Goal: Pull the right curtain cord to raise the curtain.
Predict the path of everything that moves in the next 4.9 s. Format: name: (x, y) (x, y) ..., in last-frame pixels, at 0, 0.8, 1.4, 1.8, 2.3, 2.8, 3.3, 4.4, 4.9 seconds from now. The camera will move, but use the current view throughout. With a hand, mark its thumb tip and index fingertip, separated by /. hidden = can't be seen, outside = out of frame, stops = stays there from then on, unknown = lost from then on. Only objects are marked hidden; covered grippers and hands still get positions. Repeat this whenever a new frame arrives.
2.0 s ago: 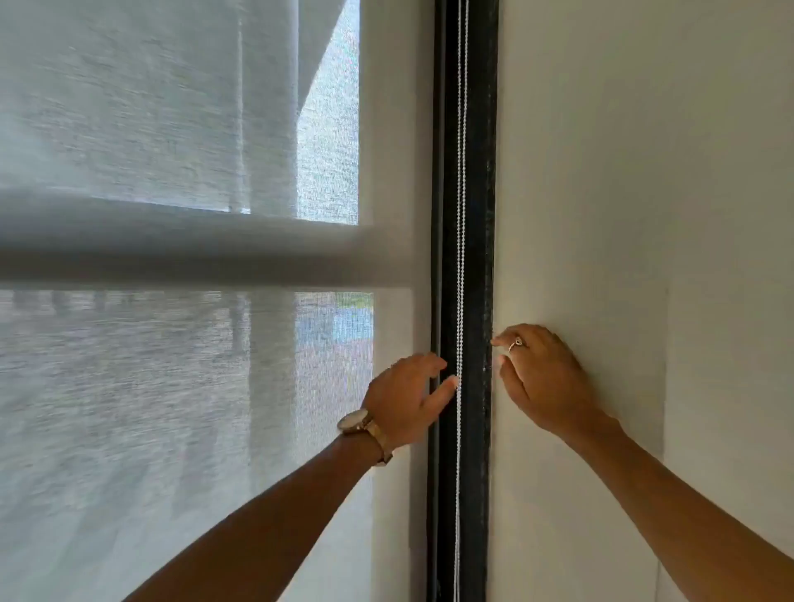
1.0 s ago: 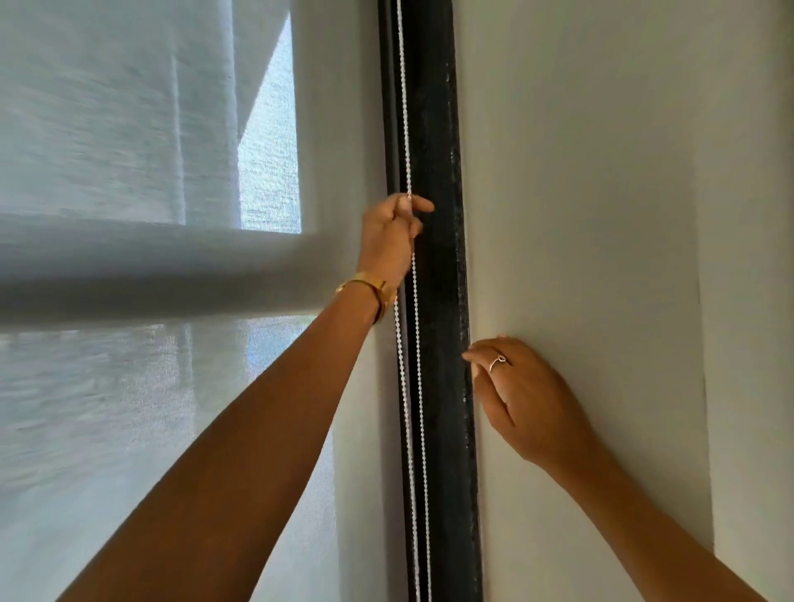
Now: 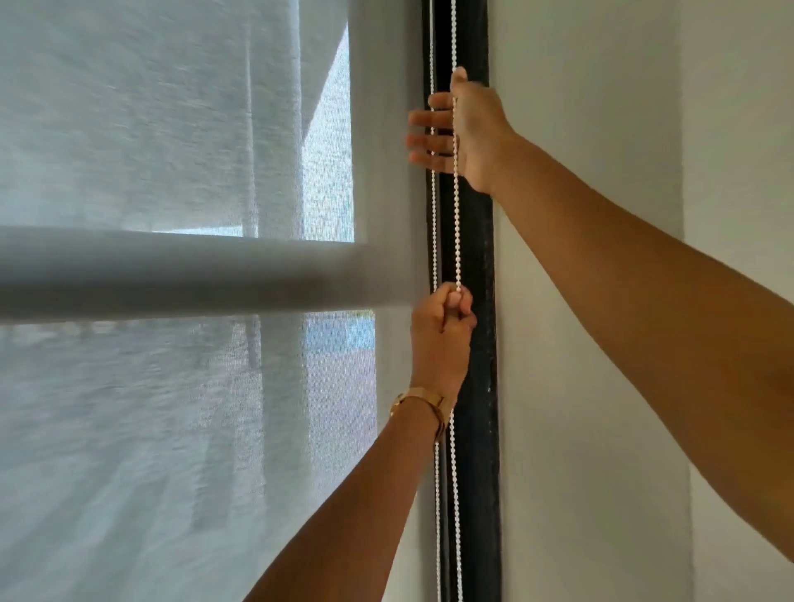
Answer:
white beaded blind cord: (458, 285) (438, 337) (399, 334) (388, 347) (431, 315) (409, 366) (411, 298) (419, 369) (426, 368)
grey roller blind: (211, 298) (169, 319) (158, 326) (163, 334) (182, 353) (192, 334) (192, 337) (217, 298) (226, 276)
left hand: (458, 292)/(472, 316) (397, 303)/(425, 315) (397, 211)/(429, 209) (408, 350)/(434, 363) (403, 392)/(429, 408) (415, 256)/(437, 257) (423, 291)/(440, 302) (414, 308)/(433, 315) (431, 245)/(459, 249)
right hand: (455, 78)/(426, 105) (444, 354)/(431, 372) (476, 323)/(419, 346) (430, 165)/(394, 189) (445, 344)/(432, 333) (423, 458)/(413, 475) (475, 303)/(444, 311) (435, 410)/(417, 405) (443, 484)/(423, 482)

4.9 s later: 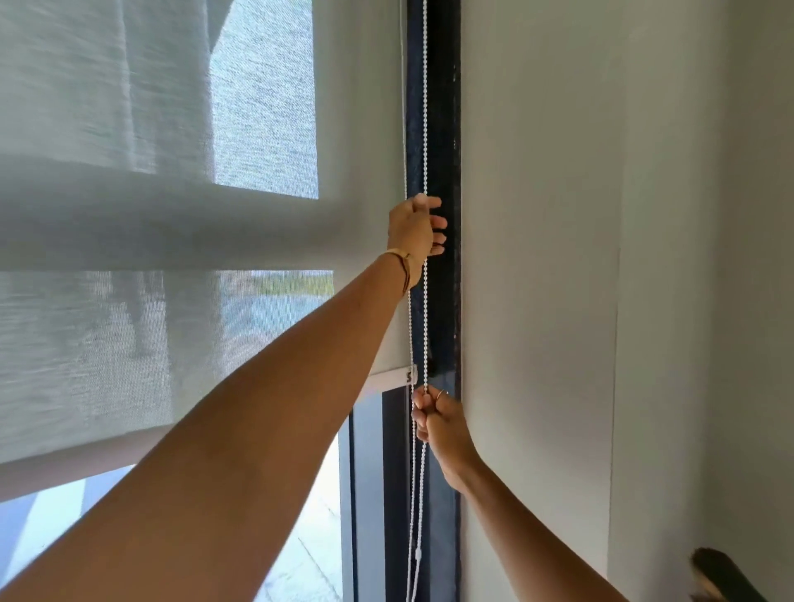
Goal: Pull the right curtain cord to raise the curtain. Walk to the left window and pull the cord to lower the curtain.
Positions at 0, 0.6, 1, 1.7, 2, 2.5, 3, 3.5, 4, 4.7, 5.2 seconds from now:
white beaded blind cord: (426, 310) (430, 290) (452, 321) (470, 257) (461, 279) (440, 278) (412, 398) outside hidden hidden hidden
grey roller blind: (205, 223) (174, 182) (161, 151) (180, 107) (191, 102) (197, 126) (126, 179) (126, 179) (126, 179) hidden hidden
left hand: (421, 203)/(442, 209) (427, 316)/(438, 315) (446, 406)/(457, 414) (425, 225)/(453, 241) (454, 211)/(472, 212) (438, 288)/(460, 300) (394, 412)/(408, 404) unknown
right hand: (425, 416)/(415, 413) (459, 268)/(428, 272) (446, 197)/(422, 189) (469, 283)/(461, 278) (461, 318)/(452, 312) (437, 420)/(421, 438) (426, 487)/(425, 467) unknown

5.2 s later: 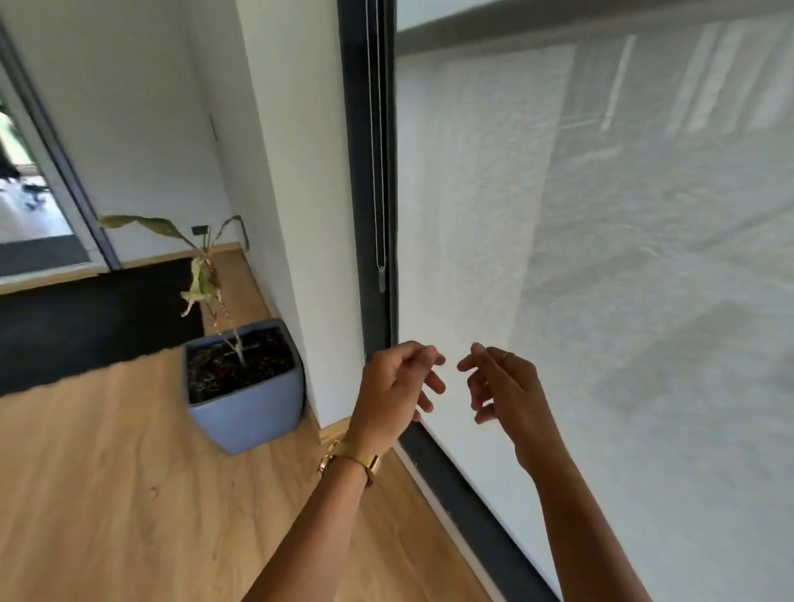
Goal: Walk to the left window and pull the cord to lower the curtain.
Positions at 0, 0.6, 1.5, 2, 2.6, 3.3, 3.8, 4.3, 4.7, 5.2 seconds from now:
white beaded blind cord: (376, 143) (376, 143) (370, 120) (367, 100) (327, 82) (328, 83) (320, 97) (309, 105) (309, 104) (328, 122)
grey roller blind: (595, 273) (595, 273) (595, 273) (595, 273) (372, 88) (377, 86) (357, 113) (352, 112) (348, 108) (373, 94)
left hand: (432, 347)/(445, 362) (319, 195)/(331, 209) (356, 146)/(361, 150) (348, 127)/(357, 130) outside (336, 110)/(336, 120) (318, 76)/(343, 84) outside (319, 64)/(312, 64) (337, 145)/(329, 146)
right hand: (478, 346)/(457, 372) (358, 205)/(348, 216) (372, 119)/(374, 126) (371, 98)/(368, 104) (342, 115)/(335, 126) outside/(320, 3) (331, 59)/(318, 52) (330, 147)/(319, 155) (344, 128)/(340, 126) (320, 5)/(309, 7)

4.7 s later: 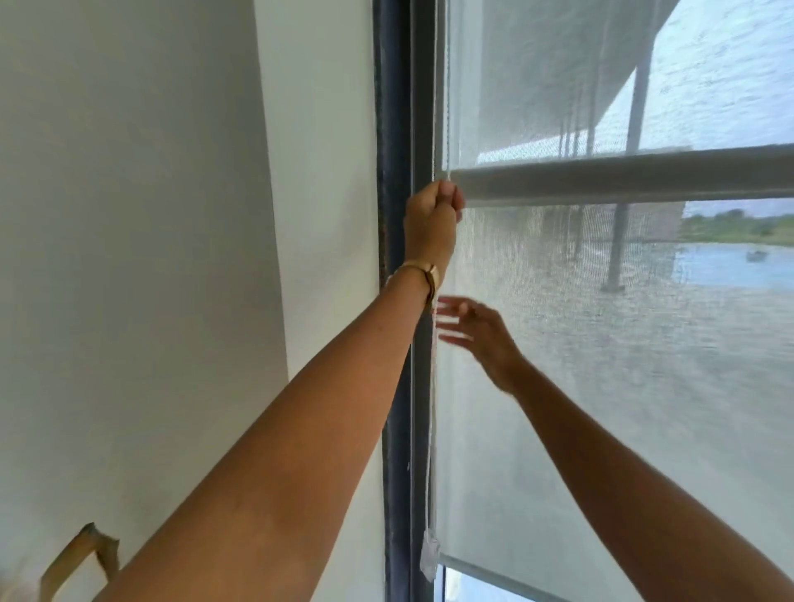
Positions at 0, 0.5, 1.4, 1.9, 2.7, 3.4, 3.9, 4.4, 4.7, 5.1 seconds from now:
white beaded blind cord: (438, 279) (446, 303) (438, 286) (429, 243) (442, 259) (432, 264) (429, 259) (428, 240) (425, 242) (430, 254)
grey roller blind: (627, 292) (632, 263) (611, 256) (603, 229) (604, 208) (602, 180) (610, 141) (606, 118) (600, 112) (591, 96)
left hand: (443, 211)/(461, 212) (445, 338)/(459, 347) (432, 148)/(463, 144) (431, 258)/(448, 265) (428, 354)/(448, 358) (425, 125)/(453, 131) (428, 218)/(441, 222) (429, 278)/(436, 282) (425, 297)/(432, 300) (424, 340)/(434, 332)
right hand: (458, 309)/(439, 304) (452, 121)/(423, 120) (437, 333)/(434, 351) (476, 263)/(427, 287) (451, 202)/(438, 199) (433, 329)/(428, 322) (446, 351)/(422, 359) (452, 163)/(412, 177) (433, 90)/(415, 102) (442, 187)/(427, 170)

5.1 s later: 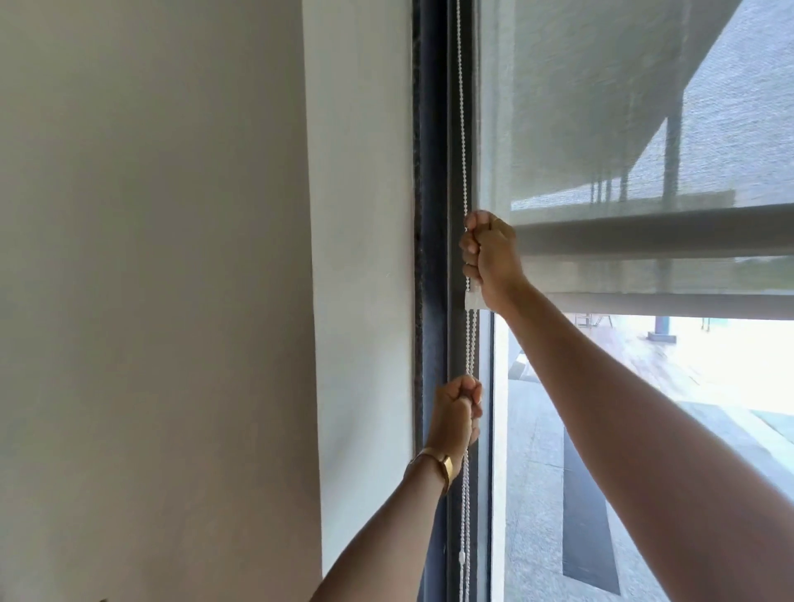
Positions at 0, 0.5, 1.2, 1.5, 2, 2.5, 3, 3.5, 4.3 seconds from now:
white beaded blind cord: (470, 317) (486, 314) (500, 283) (484, 283) (467, 297) (447, 303) (450, 314) (448, 315) (458, 303)
grey roller blind: (639, 155) (647, 155) (652, 142) (656, 140) (665, 132) (643, 134) (645, 122) (648, 118) (712, 104)
left hand: (463, 409)/(476, 402) (473, 387)/(503, 407) (474, 161)/(500, 178) (476, 185)/(504, 195) (462, 225)/(476, 225) (444, 228)/(458, 235) (444, 247)/(458, 250) (441, 255)/(458, 255) (454, 295)/(475, 312)
right hand: (482, 248)/(467, 232) (495, 261)/(482, 260) (498, 303)/(490, 305) (485, 317)/(475, 313) (470, 341)/(464, 337) (455, 340)/(446, 347) (455, 354)/(448, 362) (455, 356)/(448, 365) (476, 385)/(452, 388)

